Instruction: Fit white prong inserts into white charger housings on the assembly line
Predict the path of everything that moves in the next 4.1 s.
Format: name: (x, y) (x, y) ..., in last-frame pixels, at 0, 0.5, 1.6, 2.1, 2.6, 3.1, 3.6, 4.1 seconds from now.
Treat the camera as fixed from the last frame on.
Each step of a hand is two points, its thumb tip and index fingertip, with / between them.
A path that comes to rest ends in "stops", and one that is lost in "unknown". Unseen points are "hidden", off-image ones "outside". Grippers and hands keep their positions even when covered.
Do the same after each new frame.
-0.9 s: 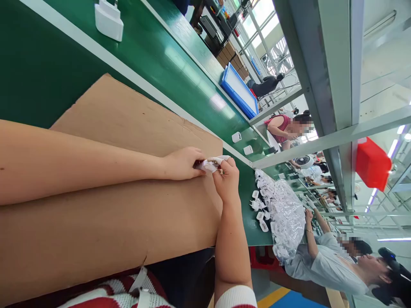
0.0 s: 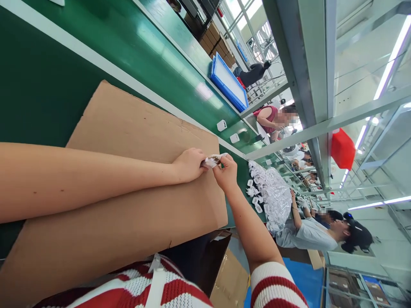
white charger housing: (205, 163) (210, 167) (182, 141) (141, 69) (114, 51) stops
white charger housing: (222, 126) (222, 126) (222, 126) (222, 126) (211, 107) (216, 160) (207, 156) (207, 155)
white prong insert: (211, 163) (215, 167) (186, 140) (142, 63) (116, 37) stops
white prong insert: hidden hidden hidden (241, 162) (240, 161) (232, 161) (212, 157) (210, 155)
left hand: (206, 167)/(202, 168) (208, 171)/(202, 171) (208, 152)/(202, 144) (175, 90)/(158, 74) (196, 105)/(188, 88) (208, 167)/(206, 155) (207, 164)/(201, 162) (207, 163)/(199, 163)
right hand: (215, 165)/(210, 164) (219, 168)/(213, 166) (246, 188)/(256, 190) (236, 165)/(238, 156) (234, 161)/(238, 152) (226, 162)/(230, 156) (209, 159)/(206, 154) (215, 161)/(205, 155)

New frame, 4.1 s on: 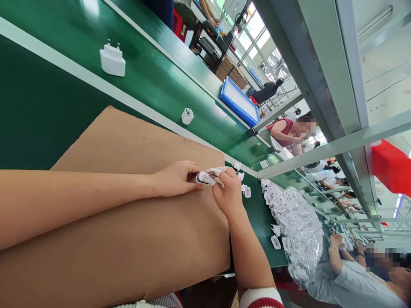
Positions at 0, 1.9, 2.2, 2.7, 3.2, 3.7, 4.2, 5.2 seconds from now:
white charger housing: (198, 178) (137, 84) stops
white charger housing: (187, 115) (151, 91) (179, 121) (203, 178) (195, 176) (195, 177) (195, 177) (174, 108)
white prong insert: (206, 177) (137, 73) stops
white prong insert: hidden (238, 167) (235, 169) (215, 174) (202, 177) (202, 177) (203, 178) hidden
left hand: (205, 186)/(198, 185) (177, 98)/(151, 95) (187, 131)/(172, 118) (207, 188)/(200, 177) (204, 186)/(192, 181) (204, 185)/(192, 180) (204, 185)/(193, 179) (219, 122)/(195, 118)
right hand: (216, 182)/(205, 176) (235, 167)/(236, 159) (234, 167)/(235, 162) (213, 174)/(215, 167) (207, 178)/(204, 171) (207, 178)/(204, 172) (207, 180)/(205, 179) (236, 175)/(238, 167)

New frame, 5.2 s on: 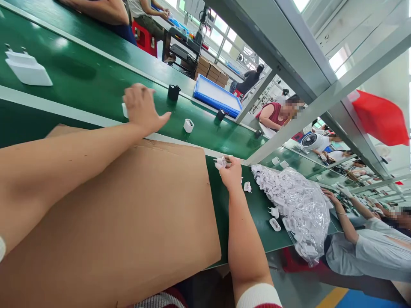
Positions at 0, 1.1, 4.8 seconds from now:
white charger housing: (188, 126) (177, 173) hidden
white prong insert: (220, 163) (187, 174) hidden
left hand: (178, 114)/(159, 118) (187, 179)/(181, 179) unknown
right hand: (217, 166)/(218, 158) (195, 178)/(184, 172) (201, 172)/(196, 161)

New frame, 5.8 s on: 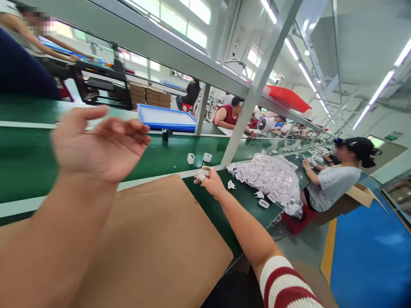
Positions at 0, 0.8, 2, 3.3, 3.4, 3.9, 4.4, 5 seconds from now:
white charger housing: (191, 158) (179, 160) (166, 206) (154, 195) (124, 178) (102, 178) stops
white charger housing: (207, 157) (207, 157) (207, 157) (207, 157) (207, 157) (140, 162) (176, 193) (181, 206)
white prong insert: (201, 175) (199, 184) (164, 205) (154, 194) (125, 175) (99, 172) stops
white prong insert: (231, 185) (231, 185) (231, 185) (231, 185) (226, 185) (204, 184) (195, 188) (183, 203)
left hand: (121, 117)/(126, 133) (182, 168)/(175, 156) (181, 208)/(177, 207) (167, 193)/(159, 192) (137, 177)/(125, 177) (152, 162)/(123, 156) (180, 197)/(182, 193) (183, 209)/(176, 213)
right hand: (199, 176)/(199, 170) (187, 182)/(188, 182) (181, 201)/(172, 197) (198, 187)/(199, 171) (223, 184)/(225, 173) (199, 186)/(205, 176) (194, 189)/(191, 183) (190, 202)/(175, 200)

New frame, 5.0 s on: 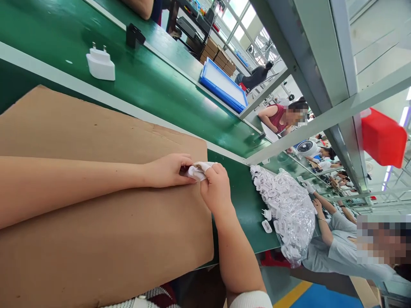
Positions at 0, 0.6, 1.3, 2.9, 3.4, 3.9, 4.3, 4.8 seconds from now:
white charger housing: (191, 172) (189, 172) (186, 171) hidden hidden (202, 178) (201, 178) (189, 134)
white prong insert: (198, 173) (197, 173) (195, 170) hidden hidden (205, 174) (204, 175) (189, 128)
white prong insert: hidden hidden hidden (266, 228) (266, 228) (266, 228) (261, 222) (224, 163)

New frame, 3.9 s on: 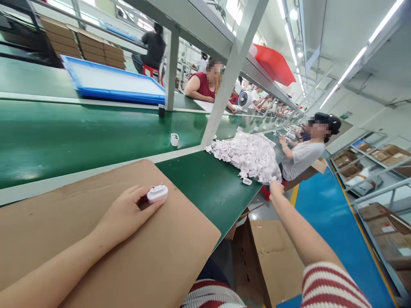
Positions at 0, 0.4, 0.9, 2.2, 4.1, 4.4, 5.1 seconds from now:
white charger housing: (157, 196) (154, 199) (109, 168) (9, 172) hidden hidden hidden
white charger housing: (174, 139) (174, 139) (174, 139) (169, 182) hidden (83, 151) (83, 151)
white charger housing: hidden hidden hidden (194, 147) (194, 147) (174, 145) (172, 177)
white prong insert: (157, 191) (154, 194) (103, 163) outside hidden hidden hidden
white prong insert: (247, 181) (241, 181) (177, 165) (176, 172) hidden (71, 142) (71, 142)
white prong insert: hidden hidden hidden hidden (203, 155) (192, 154) (180, 166)
left hand: (164, 198)/(159, 195) (163, 198)/(156, 198) (120, 168)/(104, 164) (171, 184)/(160, 185) (141, 141)/(116, 129) (166, 151)/(154, 144) (171, 184)/(166, 177)

